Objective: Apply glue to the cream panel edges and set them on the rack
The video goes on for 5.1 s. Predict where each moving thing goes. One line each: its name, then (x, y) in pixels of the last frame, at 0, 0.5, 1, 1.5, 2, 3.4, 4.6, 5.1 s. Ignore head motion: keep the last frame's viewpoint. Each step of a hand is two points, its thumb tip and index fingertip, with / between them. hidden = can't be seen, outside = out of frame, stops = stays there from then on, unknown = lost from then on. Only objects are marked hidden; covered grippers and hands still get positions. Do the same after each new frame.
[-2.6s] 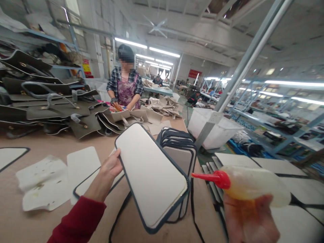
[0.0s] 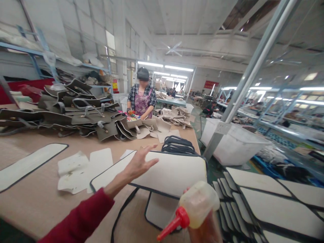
cream panel with dark trim: (164, 172) (152, 169) (134, 186) (128, 189) (127, 192) (127, 180) (135, 188) (137, 189)
glue bottle with red nozzle: (208, 208) (214, 208) (237, 177) (237, 180) (240, 189) (240, 200) (242, 202) (236, 199)
left hand: (155, 162)/(156, 149) (164, 159)/(169, 152) (147, 170)/(159, 167) (142, 170)/(156, 170) (140, 169)/(155, 169) (138, 164)/(152, 163) (146, 166)/(155, 161) (147, 167)/(156, 162)

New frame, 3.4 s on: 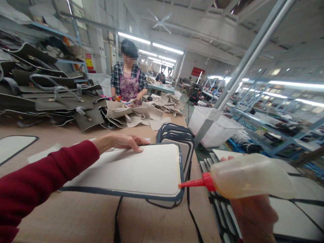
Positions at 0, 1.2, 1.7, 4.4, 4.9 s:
cream panel with dark trim: (131, 171) (140, 177) (142, 178) (161, 147) (162, 146)
glue bottle with red nozzle: (247, 178) (251, 180) (245, 178) (226, 143) (223, 143)
left hand: (142, 154)/(155, 151) (149, 155)/(156, 149) (150, 156)/(157, 150) (169, 122)/(168, 123) (168, 122)/(168, 123)
right hand: (259, 187)/(249, 162) (252, 184)/(266, 170) (243, 182)/(255, 169) (226, 146)/(229, 137) (223, 147)/(224, 150)

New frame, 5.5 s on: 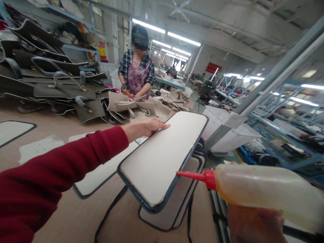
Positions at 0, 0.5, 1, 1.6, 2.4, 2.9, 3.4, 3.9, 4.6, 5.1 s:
cream panel with dark trim: (165, 155) (165, 153) (160, 149) (150, 171) (131, 207) (132, 204) (152, 193) (160, 186) (154, 187) (156, 182)
glue bottle with red nozzle: (263, 190) (263, 199) (268, 207) outside outside outside (275, 194) (261, 201) (250, 197) (216, 198)
left hand: (173, 129)/(172, 129) (172, 128)/(171, 129) (167, 124)/(165, 125) (152, 147)/(156, 134) (139, 177)/(151, 156) (138, 172)/(150, 153) (164, 166)/(173, 148) (167, 164)/(178, 144) (167, 158)/(173, 137) (164, 156)/(172, 137)
right hand: (267, 200)/(264, 174) (270, 213)/(258, 181) (302, 216)/(274, 182) outside unknown

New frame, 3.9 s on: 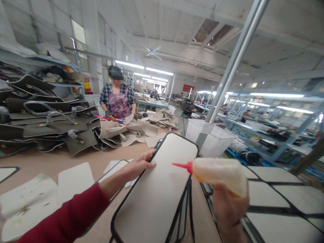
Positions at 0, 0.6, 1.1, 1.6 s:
cream panel with dark trim: (157, 186) (153, 187) (154, 184) (152, 178)
glue bottle with red nozzle: (218, 173) (214, 174) (197, 183) (188, 200)
left hand: (159, 167)/(165, 152) (158, 162)/(161, 147) (156, 161)/(160, 148) (155, 160)/(158, 147)
right hand: (214, 177)/(231, 167) (215, 180)/(223, 169) (202, 183)/(209, 169) (196, 200)/(201, 174)

